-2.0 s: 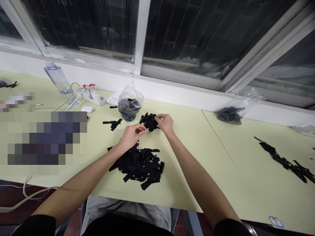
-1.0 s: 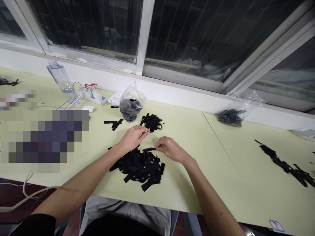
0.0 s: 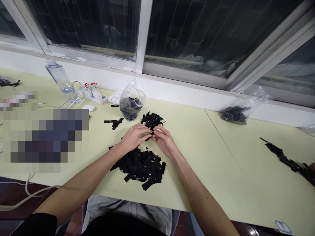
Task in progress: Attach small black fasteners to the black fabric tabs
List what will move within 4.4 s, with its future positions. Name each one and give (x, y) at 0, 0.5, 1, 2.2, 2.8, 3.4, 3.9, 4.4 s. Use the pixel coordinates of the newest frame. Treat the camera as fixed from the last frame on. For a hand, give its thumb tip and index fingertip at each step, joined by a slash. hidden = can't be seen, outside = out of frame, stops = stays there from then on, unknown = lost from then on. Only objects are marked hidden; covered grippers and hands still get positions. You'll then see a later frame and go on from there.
left hand: (151, 135)/(153, 134) (150, 133)/(152, 132) (149, 133)/(152, 133) (149, 138)/(149, 140) (150, 138)/(153, 140) (149, 136)/(153, 136) (146, 137)/(149, 139) (145, 129)/(149, 128)
right hand: (156, 131)/(155, 130) (153, 133)/(151, 136) (153, 134)/(150, 138) (153, 138)/(151, 141) (153, 139)/(153, 141) (154, 139)/(150, 139) (155, 142)/(153, 144) (155, 140)/(151, 141)

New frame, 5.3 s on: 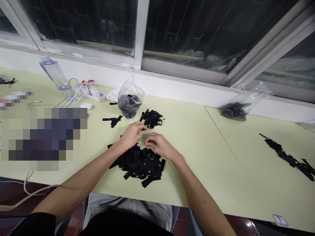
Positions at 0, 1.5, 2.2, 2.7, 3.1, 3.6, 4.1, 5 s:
black fabric tab: (145, 128) (144, 133) (148, 134) (149, 135) (149, 135) (156, 133) (152, 134) (150, 134)
small black ring fastener: hidden (151, 137) (153, 129) (152, 130) (152, 129) hidden hidden hidden
left hand: (141, 129)/(148, 131) (145, 130)/(151, 127) (148, 132)/(155, 127) (150, 133)/(156, 128) (150, 133)/(157, 129) (148, 136)/(149, 136) (147, 136)/(148, 138) (148, 129)/(150, 130)
right hand: (148, 143)/(146, 147) (152, 137)/(150, 135) (153, 131)/(154, 130) (153, 130)/(154, 130) (152, 130)/(153, 129) (158, 127)/(160, 129) (155, 129)/(157, 131) (153, 131)/(153, 131)

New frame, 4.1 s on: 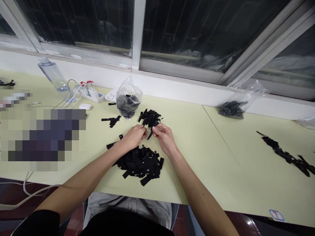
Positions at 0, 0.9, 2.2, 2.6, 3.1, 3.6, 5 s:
black fabric tab: (151, 133) (148, 133) (148, 134) (149, 134) (158, 120) hidden hidden
left hand: (145, 135)/(146, 137) (147, 128)/(148, 129) (148, 128)/(150, 128) (149, 130)/(151, 128) (141, 123)/(145, 122) (139, 124)/(141, 124) (147, 132)/(151, 130)
right hand: (153, 128)/(155, 130) (151, 130)/(151, 130) (151, 129)/(151, 129) (152, 129)/(151, 132) (161, 121)/(159, 123) (153, 122)/(150, 122) (152, 133)/(153, 133)

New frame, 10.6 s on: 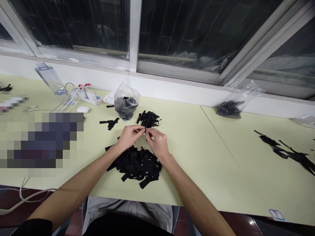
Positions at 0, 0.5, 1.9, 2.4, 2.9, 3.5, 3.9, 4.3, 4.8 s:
black fabric tab: (145, 132) (145, 135) (143, 136) (146, 137) (146, 139) (146, 131) (141, 131) (141, 127) (142, 133)
small black ring fastener: hidden hidden hidden hidden hidden hidden hidden (144, 137) (150, 129)
left hand: (145, 131)/(147, 129) (145, 132)/(147, 129) (147, 132)/(147, 129) (144, 135)/(147, 137) (144, 137)/(148, 138) (144, 130)/(145, 130) (146, 133)/(150, 132) (141, 130)/(146, 125) (144, 132)/(148, 124)
right hand: (148, 133)/(143, 131) (148, 134)/(144, 134) (148, 133)/(146, 134) (152, 134)/(150, 136) (149, 136)/(147, 139) (148, 133)/(145, 132) (152, 128)/(151, 132) (145, 137)/(143, 136) (152, 128)/(150, 129)

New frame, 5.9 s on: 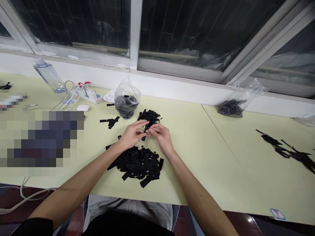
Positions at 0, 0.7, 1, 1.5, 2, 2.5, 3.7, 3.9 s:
black fabric tab: (145, 134) (146, 134) (146, 134) (150, 133) (155, 131) (153, 133) (149, 134) (148, 135)
left hand: (146, 134)/(151, 123) (148, 135)/(153, 124) (148, 135)/(153, 124) (144, 128)/(149, 121) (147, 134)/(148, 135) (145, 135)/(146, 136) (146, 129)/(149, 128) (146, 129)/(149, 128)

